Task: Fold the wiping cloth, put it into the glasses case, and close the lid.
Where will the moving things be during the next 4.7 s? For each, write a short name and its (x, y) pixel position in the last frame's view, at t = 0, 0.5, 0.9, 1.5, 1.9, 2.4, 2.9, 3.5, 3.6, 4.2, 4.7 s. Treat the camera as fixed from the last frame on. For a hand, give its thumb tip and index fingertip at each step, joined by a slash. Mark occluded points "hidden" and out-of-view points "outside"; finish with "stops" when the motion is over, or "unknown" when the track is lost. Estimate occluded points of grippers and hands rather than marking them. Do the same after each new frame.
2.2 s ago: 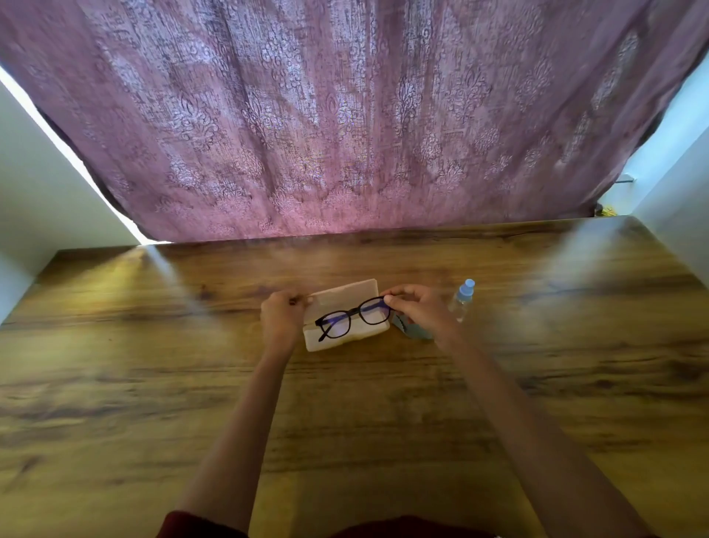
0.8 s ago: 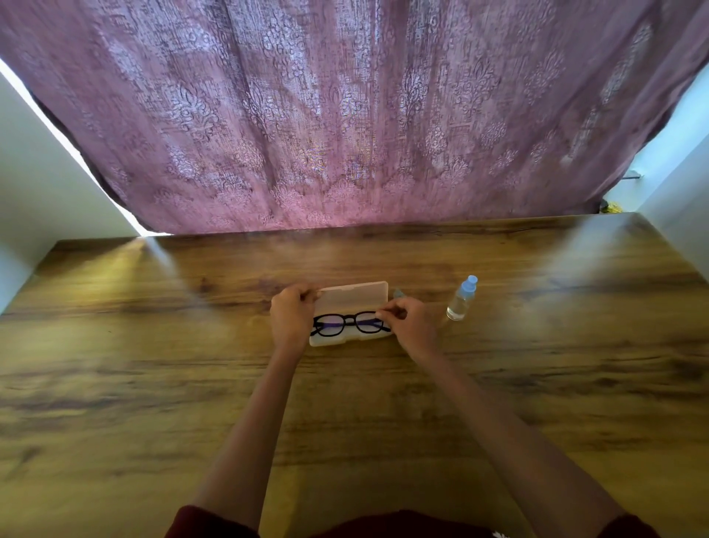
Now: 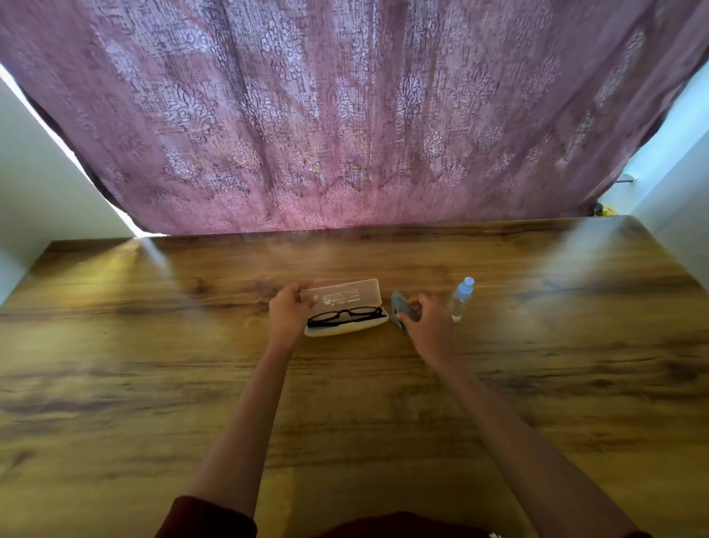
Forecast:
gray wiping cloth: (402, 308) (407, 297) (398, 284) (396, 311) (391, 311) (403, 288) (398, 278) (388, 276) stops
left hand: (316, 295)/(311, 281) (342, 280)/(331, 256) (389, 282)/(391, 272) (380, 285)/(384, 275) (377, 294)/(380, 286) (388, 279)/(382, 281) (390, 275)/(389, 274) (371, 273)/(381, 266) (365, 273)/(379, 269) (359, 262)/(371, 266) (375, 278)/(374, 263)
right hand: (400, 312)/(408, 301) (415, 286)/(416, 283) (400, 266)/(400, 265) (401, 290)/(402, 284) (396, 309)/(400, 306) (411, 262)/(407, 265) (411, 270)/(408, 254) (406, 274)/(404, 270) (406, 269)/(404, 263) (406, 261)/(401, 255) (392, 276)/(392, 265)

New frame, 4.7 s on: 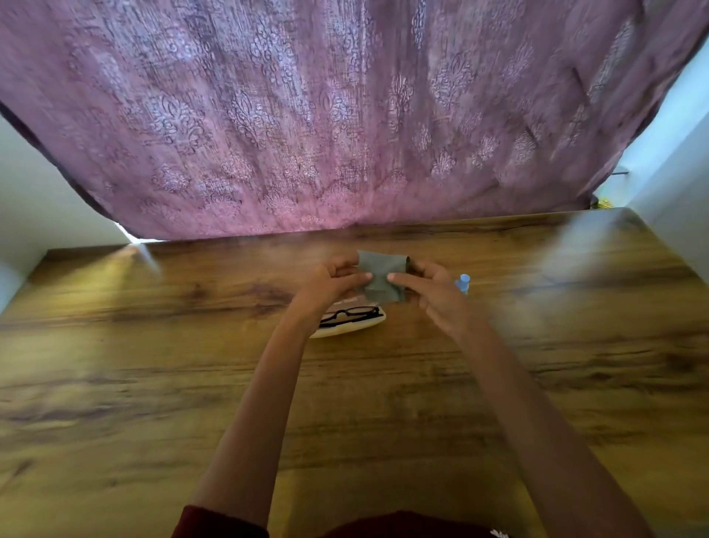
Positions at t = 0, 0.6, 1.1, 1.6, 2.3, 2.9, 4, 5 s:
gray wiping cloth: (382, 276) (374, 280) (366, 280) (367, 287) (365, 288) (345, 311) (351, 314) (355, 318)
left hand: (370, 278)/(369, 263) (354, 279)/(363, 268) (343, 273)/(358, 268) (353, 275)/(348, 265) (355, 288)/(361, 290) (323, 299)/(314, 302) (314, 311)/(313, 308) (316, 311)/(318, 305)
right hand: (387, 276)/(387, 265) (393, 273)/(386, 272) (384, 285)/(378, 282) (386, 276)/(378, 276) (379, 274)/(382, 272) (358, 299)/(363, 293) (358, 302)/(361, 297) (387, 275)/(390, 277)

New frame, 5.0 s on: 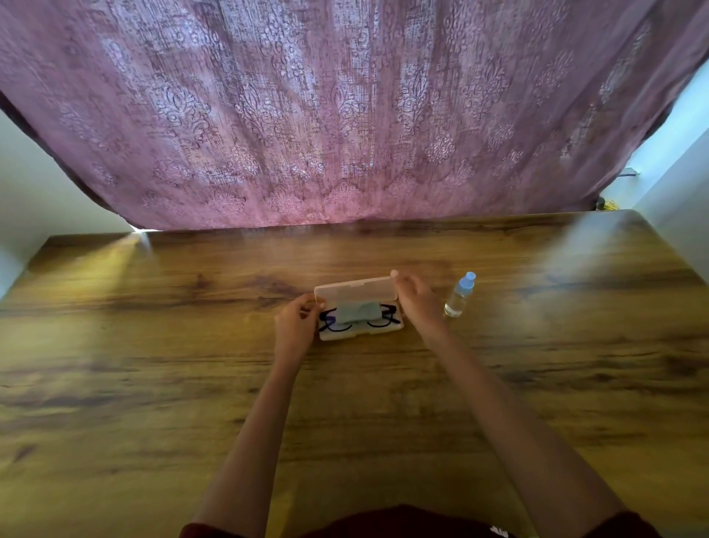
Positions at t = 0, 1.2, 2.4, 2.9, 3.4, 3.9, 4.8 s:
translucent glasses case: (358, 308) (369, 314) (371, 304) (370, 301) (366, 287) stops
left hand: (320, 304)/(322, 299) (346, 338)/(328, 287) (350, 310)/(343, 297) (350, 306)/(339, 291) (346, 302)/(334, 270) (346, 305)/(338, 278) (346, 305)/(335, 279)
right hand: (392, 271)/(395, 272) (394, 321)/(391, 301) (387, 301)/(394, 298) (386, 297)/(401, 289) (379, 297)/(398, 268) (385, 295)/(398, 269) (440, 299)/(474, 274)

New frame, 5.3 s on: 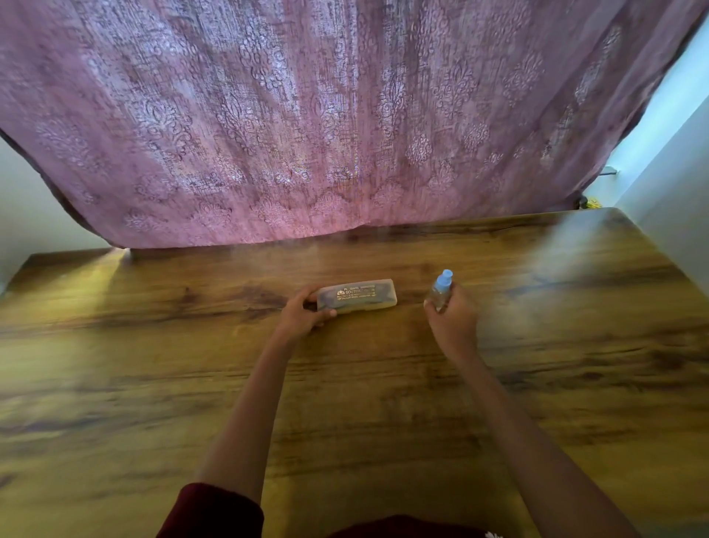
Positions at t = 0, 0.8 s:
small blue-capped spray bottle: (440, 291) (413, 280)
right hand: (429, 301)/(439, 289) (403, 291)/(419, 270)

